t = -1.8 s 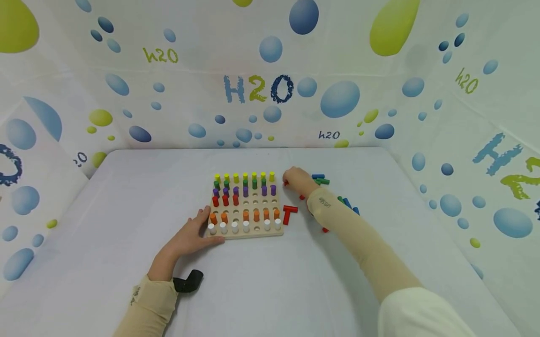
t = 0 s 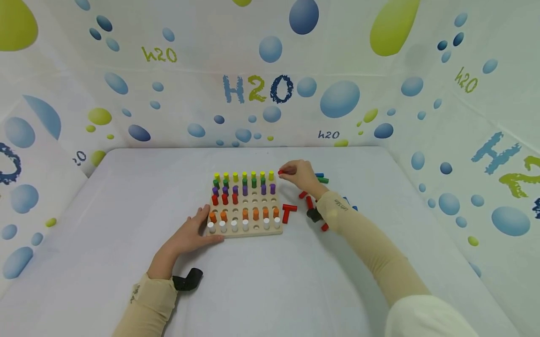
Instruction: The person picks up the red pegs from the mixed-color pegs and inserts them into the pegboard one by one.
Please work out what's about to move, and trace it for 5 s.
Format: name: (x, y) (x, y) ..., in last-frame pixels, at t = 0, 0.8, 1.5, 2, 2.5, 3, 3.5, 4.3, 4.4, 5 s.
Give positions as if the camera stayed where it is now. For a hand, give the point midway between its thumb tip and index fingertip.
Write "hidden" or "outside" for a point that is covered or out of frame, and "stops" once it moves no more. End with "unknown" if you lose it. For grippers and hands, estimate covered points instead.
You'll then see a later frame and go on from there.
red wooden peg: (282, 172) (270, 177) (253, 185) (245, 191) (246, 197) stops
right hand: (272, 174) (262, 172) (246, 179) (238, 186) (238, 193) (238, 194) (238, 197) (251, 188) (255, 187) (283, 181)

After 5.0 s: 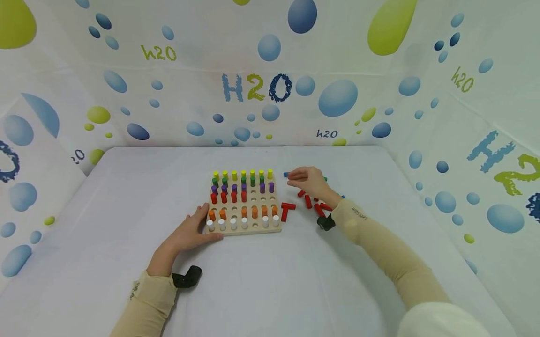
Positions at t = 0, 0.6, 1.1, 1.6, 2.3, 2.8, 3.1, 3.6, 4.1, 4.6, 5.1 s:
red wooden peg: (301, 194) (301, 194) (301, 194) (301, 193) (300, 193) (301, 189) (300, 185) (292, 187) (281, 187) (268, 189) (256, 193)
right hand: (281, 179) (292, 182) (293, 194) (293, 196) (291, 197) (290, 193) (290, 187) (284, 181) (274, 182) (260, 184) (248, 188)

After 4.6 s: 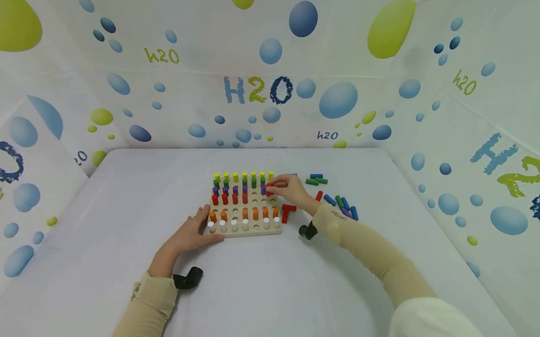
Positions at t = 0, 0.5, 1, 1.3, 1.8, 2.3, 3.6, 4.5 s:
red wooden peg: (269, 191) (257, 195) stops
right hand: (261, 186) (249, 190) (247, 193) (246, 193) (246, 195) (252, 190) (276, 203) (275, 208)

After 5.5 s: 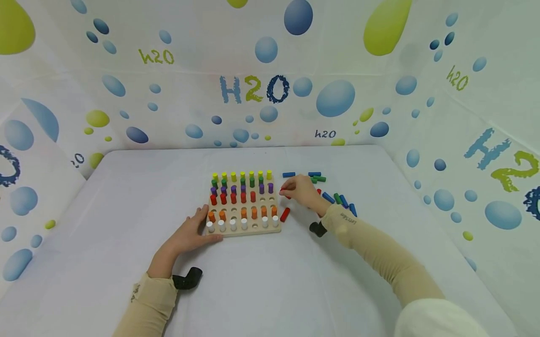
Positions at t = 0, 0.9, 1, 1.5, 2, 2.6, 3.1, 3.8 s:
red wooden peg: (283, 193) (276, 188) (273, 188) (264, 194) stops
right hand: (274, 192) (268, 182) (265, 183) (257, 188) (254, 190) (254, 192) (258, 188) (273, 190)

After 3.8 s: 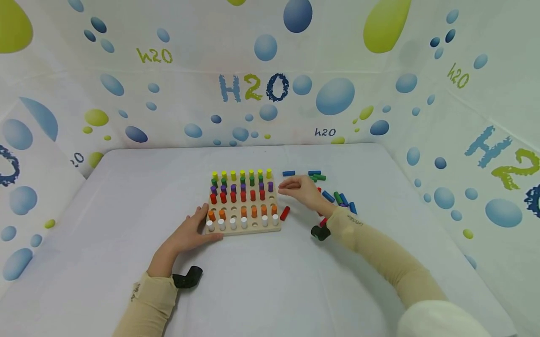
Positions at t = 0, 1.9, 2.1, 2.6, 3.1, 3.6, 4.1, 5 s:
red wooden peg: (284, 213) (284, 216) (285, 216) (289, 210) (294, 200) (284, 194) (275, 193) (272, 195)
right hand: (273, 189) (275, 222) (274, 222) (279, 216) (283, 197) (277, 189) (268, 188) (264, 188)

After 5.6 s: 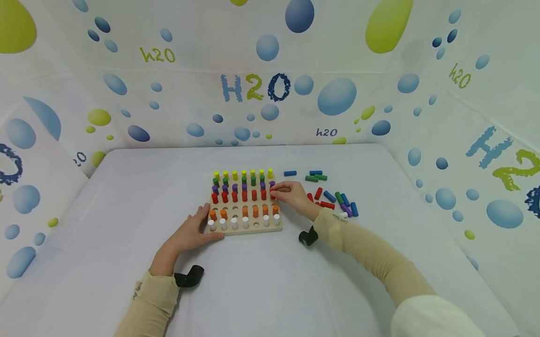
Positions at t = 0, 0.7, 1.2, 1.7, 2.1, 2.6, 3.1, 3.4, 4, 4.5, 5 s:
red wooden peg: hidden (321, 210) (321, 210) (321, 210) (321, 210) (318, 210) (318, 210) (317, 209) (301, 193) (273, 189) (245, 192)
right hand: (265, 191) (279, 188) (296, 194) (308, 201) (314, 209) (314, 217) (313, 216) (311, 213) (292, 192) (267, 190) (237, 194)

